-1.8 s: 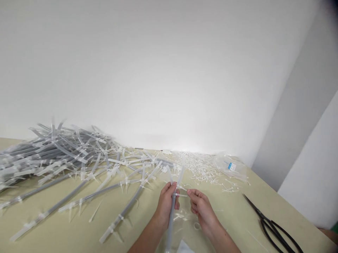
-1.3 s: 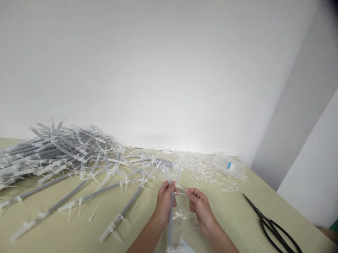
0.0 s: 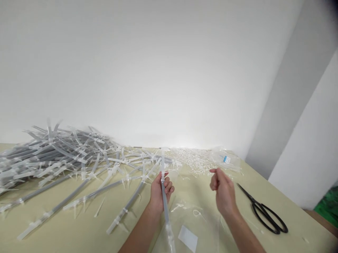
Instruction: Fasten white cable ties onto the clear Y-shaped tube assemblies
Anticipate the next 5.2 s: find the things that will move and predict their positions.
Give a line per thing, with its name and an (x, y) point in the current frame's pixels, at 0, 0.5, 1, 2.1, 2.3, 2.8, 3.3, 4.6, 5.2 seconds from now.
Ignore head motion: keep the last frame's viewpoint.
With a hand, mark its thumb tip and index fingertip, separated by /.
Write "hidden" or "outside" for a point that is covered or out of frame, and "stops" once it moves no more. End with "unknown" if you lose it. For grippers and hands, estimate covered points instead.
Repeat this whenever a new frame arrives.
clear Y-shaped tube assembly with grey stem: (164, 188) (166, 188) (167, 190) (176, 191) (174, 189) (170, 189) (169, 189) (183, 155) (182, 144)
white cable tie: hidden hidden hidden hidden hidden hidden hidden (190, 141) (179, 133)
left hand: (163, 172)/(168, 174) (164, 172)/(166, 176) (165, 174)/(166, 179) (180, 177)/(178, 184) (177, 176)/(176, 181) (170, 174)/(173, 177) (169, 174)/(172, 177) (185, 154)/(185, 149) (188, 142)/(181, 132)
right hand: (218, 170)/(210, 172) (250, 226)/(246, 220) (255, 224)/(250, 216) (196, 180)/(192, 182) (227, 202)/(224, 199) (269, 238)/(266, 231) (269, 230)/(267, 235) (204, 147)/(197, 145) (194, 137)/(190, 138)

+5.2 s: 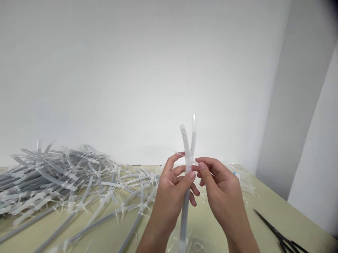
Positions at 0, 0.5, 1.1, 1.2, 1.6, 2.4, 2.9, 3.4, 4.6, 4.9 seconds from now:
clear Y-shaped tube assembly with grey stem: (189, 172) (188, 172) (180, 170) (178, 169) (184, 172) (180, 173) (180, 173) (180, 176) (180, 185) (180, 186)
white cable tie: (184, 157) (187, 161) (183, 158) (182, 158) (188, 166) (186, 174) (188, 175) (189, 172) (188, 177) (188, 172)
left hand: (196, 171)/(185, 155) (195, 174)/(190, 166) (186, 171)/(175, 151) (185, 172)/(172, 149) (189, 182)/(179, 149) (187, 182)/(193, 171) (189, 180)/(195, 172) (185, 185)/(185, 163) (188, 187)/(181, 167) (191, 186)/(159, 161)
right hand: (202, 163)/(197, 163) (199, 169)/(197, 165) (200, 172)/(196, 164) (199, 174)/(194, 166) (196, 176)/(194, 169) (195, 184)/(193, 174) (195, 185)/(195, 175) (197, 189)/(199, 177) (195, 191)/(199, 179) (196, 192)/(204, 182)

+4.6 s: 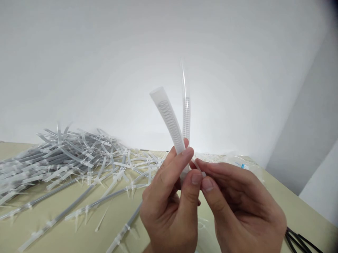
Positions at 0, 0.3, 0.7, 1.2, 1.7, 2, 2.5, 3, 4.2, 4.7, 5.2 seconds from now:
clear Y-shaped tube assembly with grey stem: (185, 173) (186, 175) (187, 177) (187, 171) (189, 173) (188, 169) (190, 170) (182, 167) (195, 168) (201, 170) (208, 180)
white cable tie: (195, 165) (195, 160) (196, 162) (196, 165) (196, 170) (200, 170) (202, 170) (197, 171) (241, 146) (229, 154) (281, 145)
left hand: (194, 176)/(188, 154) (198, 175)/(162, 145) (201, 172)/(189, 175) (187, 170)/(185, 172) (182, 163)/(179, 160) (193, 166)/(180, 164) (193, 166)/(191, 166) (192, 163)/(163, 142) (198, 164)/(177, 143) (208, 172)/(184, 145) (216, 184)/(201, 160)
right hand: (202, 181)/(209, 169) (203, 182)/(214, 173) (204, 181)/(216, 172) (203, 183)/(212, 174) (202, 185)/(209, 175) (206, 184)/(215, 177) (202, 181)/(216, 174) (202, 180)/(211, 175) (246, 162)/(255, 162) (240, 165)/(244, 164) (280, 169)/(296, 169)

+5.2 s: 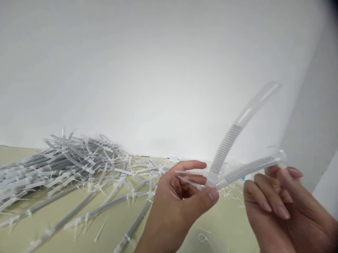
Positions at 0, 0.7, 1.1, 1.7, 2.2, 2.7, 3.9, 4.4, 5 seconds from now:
clear Y-shaped tube assembly with grey stem: (211, 187) (212, 185) (212, 186) (208, 182) (194, 176) (194, 181) (187, 181) (184, 176) (177, 179)
white cable tie: (278, 155) (294, 171) (279, 168) (276, 166) (207, 171) (206, 173) (198, 172) (197, 166) (190, 172)
left hand: (218, 191)/(203, 168) (219, 192)/(207, 178) (220, 192)/(208, 174) (215, 182)/(204, 172) (200, 170)/(199, 177) (196, 173)/(204, 193) (187, 168)/(199, 174) (187, 162)/(187, 166) (180, 161)/(181, 168)
right hand: (278, 178)/(293, 178) (293, 188)/(300, 181) (285, 176)/(293, 179) (272, 169)/(284, 166) (209, 171)/(218, 177) (219, 167)/(230, 175) (213, 171)/(226, 178) (213, 170)/(227, 180) (207, 177)/(224, 190)

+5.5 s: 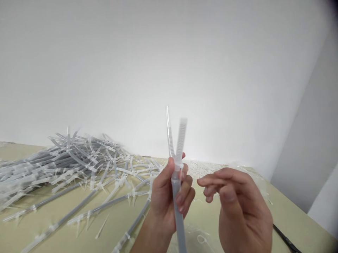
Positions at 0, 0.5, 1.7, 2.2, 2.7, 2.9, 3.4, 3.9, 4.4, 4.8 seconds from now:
clear Y-shaped tube assembly with grey stem: (176, 179) (190, 193) (209, 182) (184, 166) (183, 167) (188, 168) (197, 172) (183, 165) (199, 159) (196, 166)
white cable tie: (182, 167) (194, 187) (199, 165) (171, 153) (170, 153) (175, 154) (185, 160) (172, 157) (185, 151) (185, 161)
left hand: (175, 160)/(184, 157) (186, 168)/(202, 199) (208, 173)/(208, 171) (181, 159)/(180, 160) (181, 159)/(178, 161) (186, 161)/(186, 163) (196, 168)/(193, 170) (181, 161)/(178, 163) (180, 160)/(173, 150) (185, 162)/(189, 170)
right hand: (218, 184)/(216, 179) (210, 171)/(201, 163) (220, 163)/(225, 176) (199, 169)/(196, 157) (183, 176)/(179, 167) (192, 170)/(188, 163) (203, 167)/(201, 166) (180, 178)/(176, 179) (199, 171)/(192, 167) (198, 170)/(193, 182)

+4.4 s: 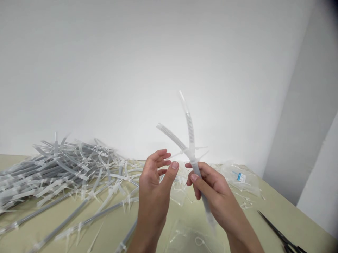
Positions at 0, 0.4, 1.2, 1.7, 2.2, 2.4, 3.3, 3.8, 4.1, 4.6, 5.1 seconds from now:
clear Y-shaped tube assembly with grey stem: (193, 161) (190, 167) (191, 170) (192, 168) (191, 170) (195, 168) (189, 177) (186, 176) stops
white cable tie: (180, 153) (179, 163) (178, 167) (180, 167) (182, 170) (185, 169) (178, 176) (176, 175) (176, 175) (177, 176) (175, 174)
left hand: (175, 163)/(167, 153) (179, 164)/(183, 173) (177, 167)/(180, 178) (176, 169)/(176, 184) (178, 172)/(179, 187) (180, 174)/(181, 191) (176, 178)/(185, 198) (176, 178)/(180, 202) (175, 176)/(179, 202) (178, 177)/(183, 203) (177, 175)/(181, 200)
right hand: (193, 173)/(187, 169) (192, 172)/(188, 184) (191, 176)/(197, 193) (190, 174)/(196, 191) (188, 175)/(193, 192) (195, 174)/(200, 194) (190, 183)/(192, 204) (184, 184)/(187, 204) (183, 187)/(186, 203) (186, 182)/(187, 201) (184, 184)/(185, 203)

